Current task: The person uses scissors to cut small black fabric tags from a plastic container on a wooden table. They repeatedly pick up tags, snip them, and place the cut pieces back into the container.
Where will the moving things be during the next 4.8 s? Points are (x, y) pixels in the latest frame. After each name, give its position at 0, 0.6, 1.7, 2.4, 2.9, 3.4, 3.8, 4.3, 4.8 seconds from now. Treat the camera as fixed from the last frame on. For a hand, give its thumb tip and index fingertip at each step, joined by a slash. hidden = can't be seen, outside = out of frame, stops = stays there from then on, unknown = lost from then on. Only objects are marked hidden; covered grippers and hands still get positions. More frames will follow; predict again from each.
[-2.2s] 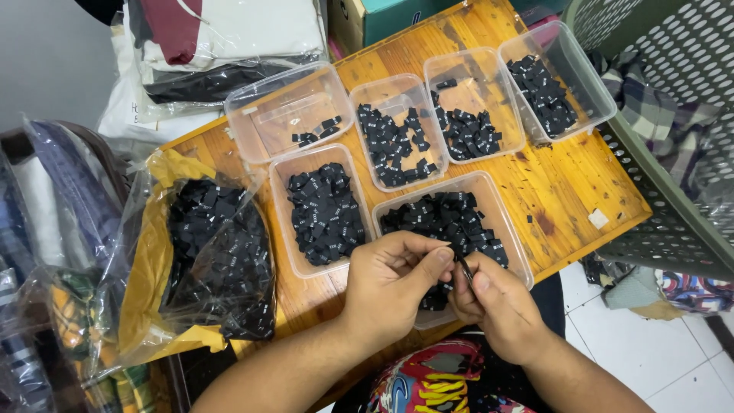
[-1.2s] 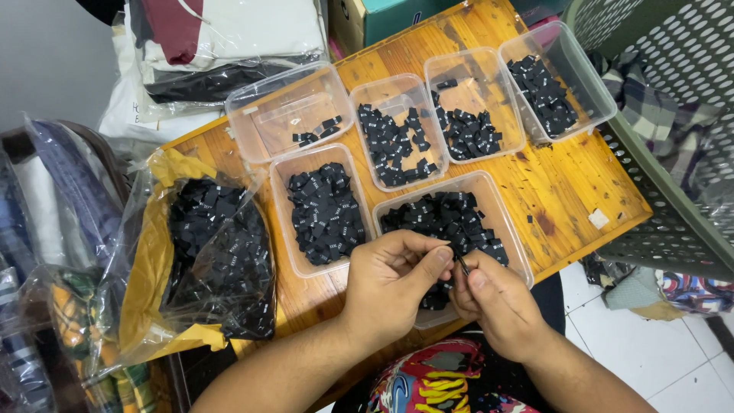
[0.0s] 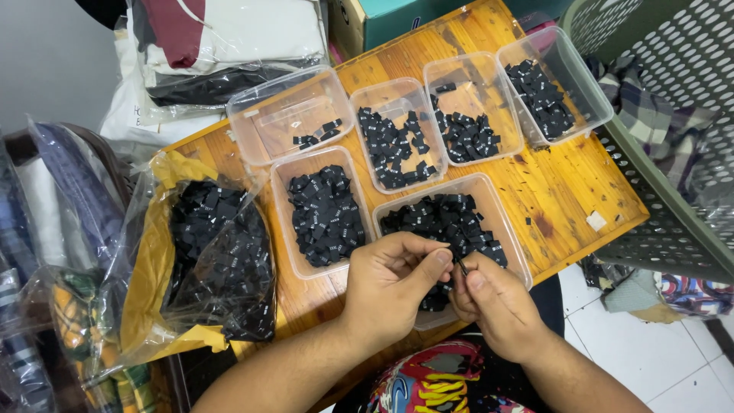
black thread snips: (466, 273) (466, 273) (466, 272) (466, 273) (466, 272) (466, 272) (469, 272) (499, 258) (508, 263)
small black fabric tag: (452, 250) (452, 250) (453, 252) (454, 253) (455, 254) (454, 254) (453, 248) (455, 247) (465, 268)
left hand: (446, 256)/(447, 253) (447, 258)/(448, 252) (448, 257)/(449, 254) (451, 260)/(452, 255) (450, 261)/(453, 256) (450, 259)/(451, 256) (449, 256)/(449, 251) (451, 256)/(455, 239) (464, 282)/(469, 251)
right hand: (474, 276)/(460, 297) (473, 276)/(460, 297) (474, 274)/(467, 301) (475, 274)/(458, 293) (474, 274)/(455, 293) (473, 274)/(460, 297) (476, 274)/(458, 291) (482, 269)/(471, 268) (478, 271)/(475, 275)

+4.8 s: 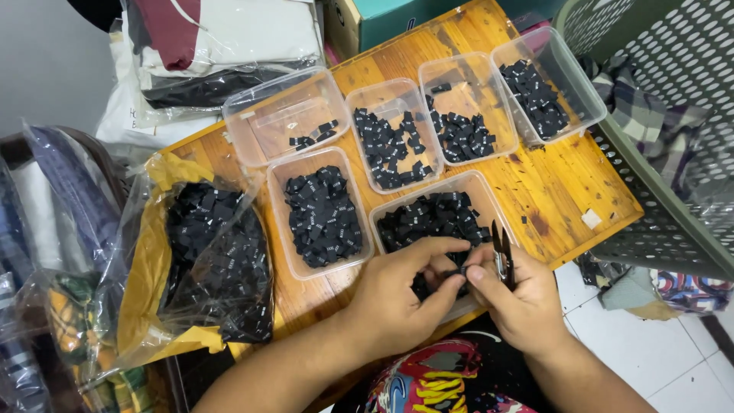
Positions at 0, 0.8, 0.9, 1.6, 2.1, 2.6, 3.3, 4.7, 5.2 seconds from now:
black thread snips: (503, 260) (508, 253) (520, 255) (508, 256) (508, 268) (507, 265) (466, 279) (460, 270) (459, 268)
small black fabric tag: (461, 266) (448, 261) (442, 264) (463, 271) (464, 283) (464, 265) (449, 260) stops
left hand: (459, 279)/(464, 249) (445, 266)/(433, 270) (448, 270)/(431, 272) (459, 280)/(455, 239) (461, 291)/(464, 255) (458, 272)/(461, 268) (443, 261)/(446, 261) stops
right hand: (474, 269)/(471, 273) (489, 266)/(471, 252) (493, 265)/(479, 255) (479, 270)/(470, 266) (472, 284)/(473, 279) (480, 274)/(468, 254) (473, 285)/(454, 301) (467, 281)/(448, 284) (466, 280)/(451, 284)

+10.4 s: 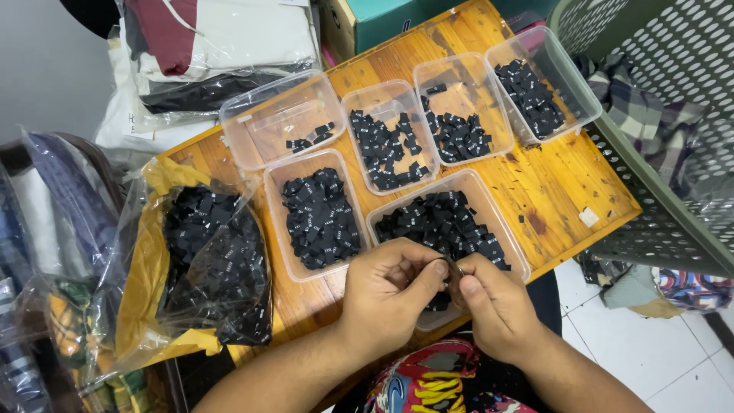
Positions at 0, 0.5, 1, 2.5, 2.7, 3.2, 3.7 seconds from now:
left hand: (443, 265)/(445, 270) (443, 266)/(441, 274) (437, 263)/(434, 275) stops

